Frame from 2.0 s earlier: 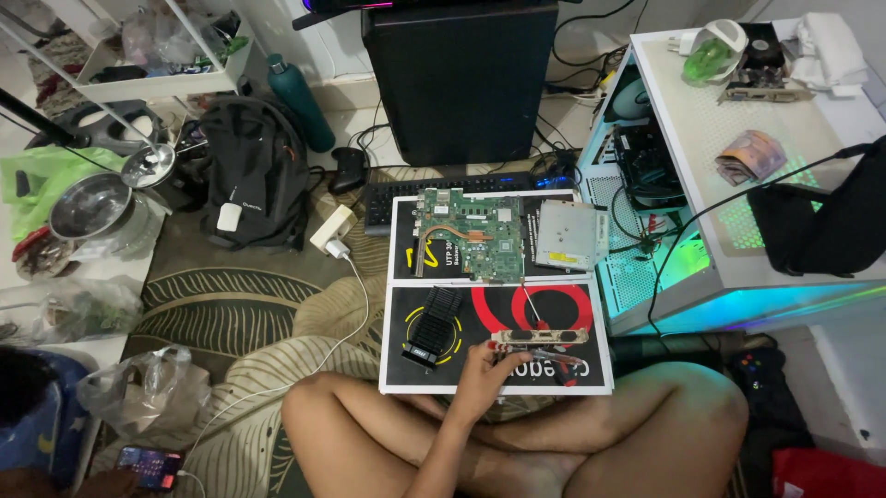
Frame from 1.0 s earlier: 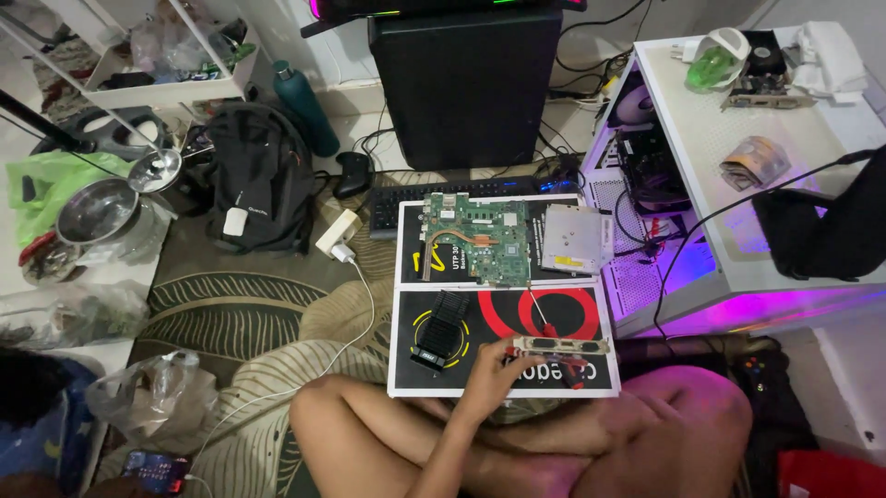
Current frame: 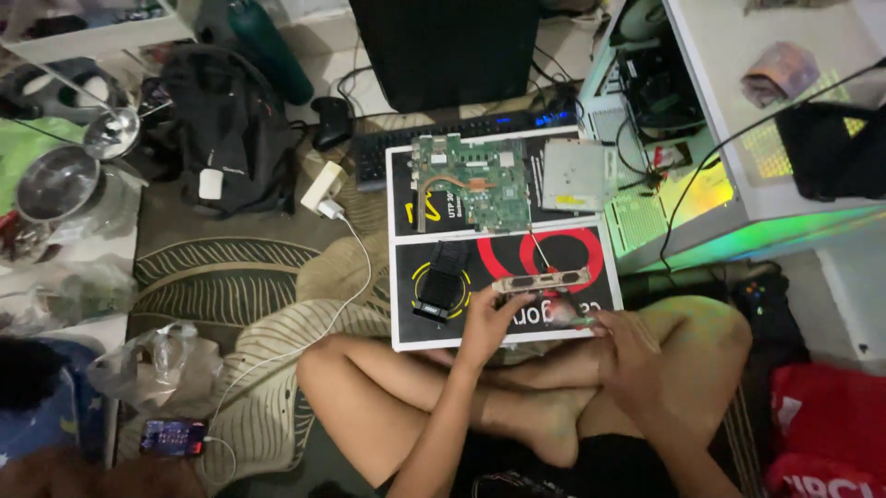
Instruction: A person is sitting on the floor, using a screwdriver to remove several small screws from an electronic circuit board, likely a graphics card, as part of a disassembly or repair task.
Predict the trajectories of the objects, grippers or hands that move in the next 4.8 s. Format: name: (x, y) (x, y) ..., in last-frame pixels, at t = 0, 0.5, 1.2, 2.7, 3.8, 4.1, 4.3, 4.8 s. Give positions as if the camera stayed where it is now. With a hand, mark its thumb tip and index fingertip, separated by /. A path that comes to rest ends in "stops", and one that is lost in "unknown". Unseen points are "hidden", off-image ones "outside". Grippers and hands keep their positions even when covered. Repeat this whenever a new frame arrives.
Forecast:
toothbrush: (579, 320) (558, 320) (543, 327) (585, 301) (566, 303) (560, 324) (578, 314) (574, 279)
right hand: (595, 335)/(591, 315) (589, 375)/(581, 336) (578, 376)/(575, 348) (611, 360)/(610, 333) (605, 357)/(598, 329) (612, 363)/(602, 329) (626, 354)/(594, 319) (633, 297)/(615, 277)

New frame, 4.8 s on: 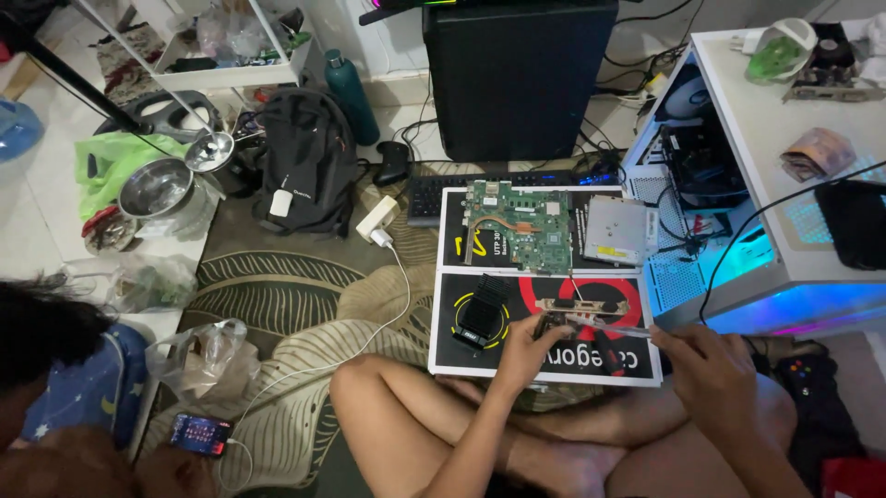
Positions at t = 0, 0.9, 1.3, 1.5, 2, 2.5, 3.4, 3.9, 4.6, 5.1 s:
small graphics card with metal bracket: (577, 314) (564, 335) (560, 341) stops
toothbrush: (613, 328) (607, 333) (585, 342) (584, 337) (587, 337) (594, 328) (587, 337) (597, 321) (574, 339) (573, 345)
left hand: (566, 330)/(569, 324) (561, 314)/(569, 293) (511, 284)/(568, 294) (513, 285)/(564, 296) (512, 285)/(570, 299) (511, 284)/(569, 298) (518, 285)/(571, 302) (524, 287)/(577, 309) (524, 284)/(582, 302) (523, 284)/(582, 301)
right hand: (673, 352)/(655, 329) (636, 365)/(624, 337) (633, 397)/(599, 349) (634, 381)/(604, 351) (630, 393)/(604, 348) (637, 379)/(608, 338) (634, 350)/(623, 334) (648, 323)/(630, 311) (611, 313)/(609, 315) (613, 317)/(598, 314)

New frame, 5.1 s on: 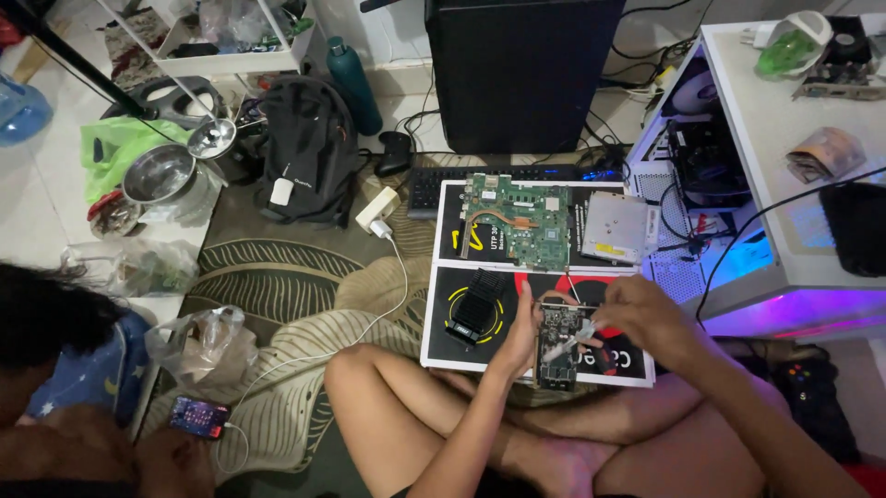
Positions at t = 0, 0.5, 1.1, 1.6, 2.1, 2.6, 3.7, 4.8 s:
toothbrush: (570, 343) (584, 341) (594, 330) (585, 347) (597, 324) (606, 302) (601, 314) (583, 329)
right hand: (613, 316)/(597, 313) (612, 313)/(620, 303) (631, 322)/(628, 319) (627, 326)/(613, 325) (627, 316)/(617, 317) (643, 305)/(622, 301) (633, 305)/(623, 303) (625, 320)/(614, 316)

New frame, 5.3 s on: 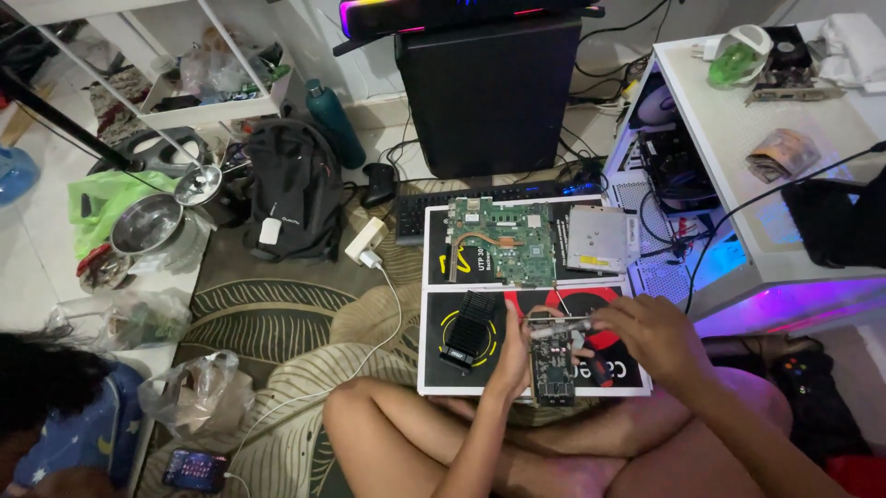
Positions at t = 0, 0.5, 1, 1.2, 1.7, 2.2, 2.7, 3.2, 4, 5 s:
toothbrush: (568, 328) (578, 366) (572, 373) (569, 353) (567, 358) (568, 375) (572, 373) stops
right hand: (605, 328)/(599, 319) (603, 399)/(604, 379) (584, 414)/(587, 394) (583, 393)/(590, 376) (580, 397)/(585, 381) (583, 414)/(588, 397) (584, 414)/(590, 397) (583, 416)/(588, 397) (582, 417)/(585, 400) (631, 393)/(620, 370)

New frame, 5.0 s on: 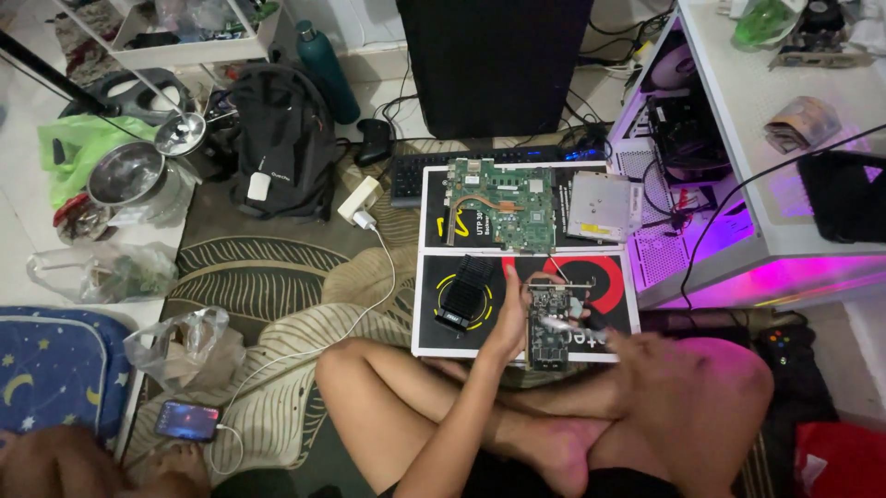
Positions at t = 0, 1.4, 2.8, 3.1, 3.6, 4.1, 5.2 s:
toothbrush: (576, 331) (572, 332) (578, 321) (586, 306) (582, 290) (577, 284) (567, 309)
right hand: (635, 358)/(626, 334) (618, 340)/(599, 321) (620, 322)/(603, 310) (619, 309)/(602, 303) (623, 289)/(604, 286) (611, 290)/(601, 280) (608, 299)/(594, 294)

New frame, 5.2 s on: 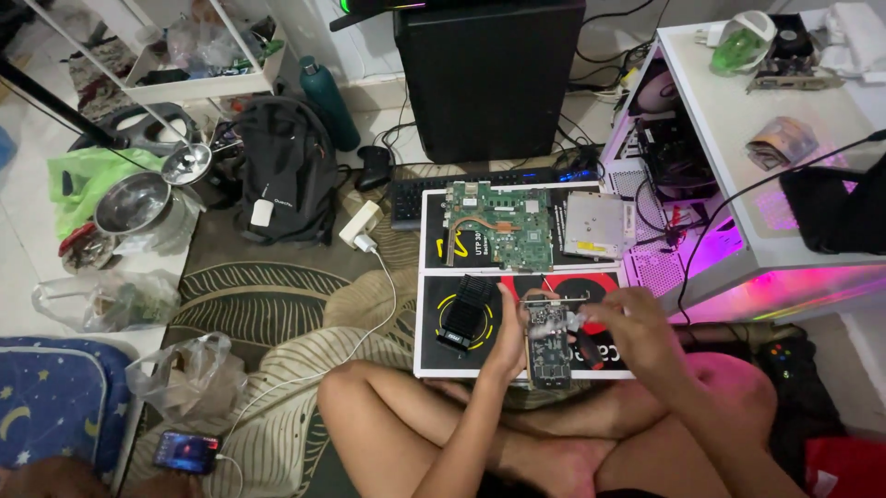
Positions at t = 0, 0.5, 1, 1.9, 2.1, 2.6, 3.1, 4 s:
toothbrush: (565, 324) (571, 315) (583, 295) (576, 311) (588, 295) (592, 343) (575, 347) (577, 361)
right hand: (604, 313)/(590, 309) (605, 312)/(591, 302) (616, 303)/(601, 292) (609, 303)/(601, 300) (627, 306)/(607, 294) (622, 385)/(614, 366) (584, 380)/(594, 373) (592, 394)/(597, 387)

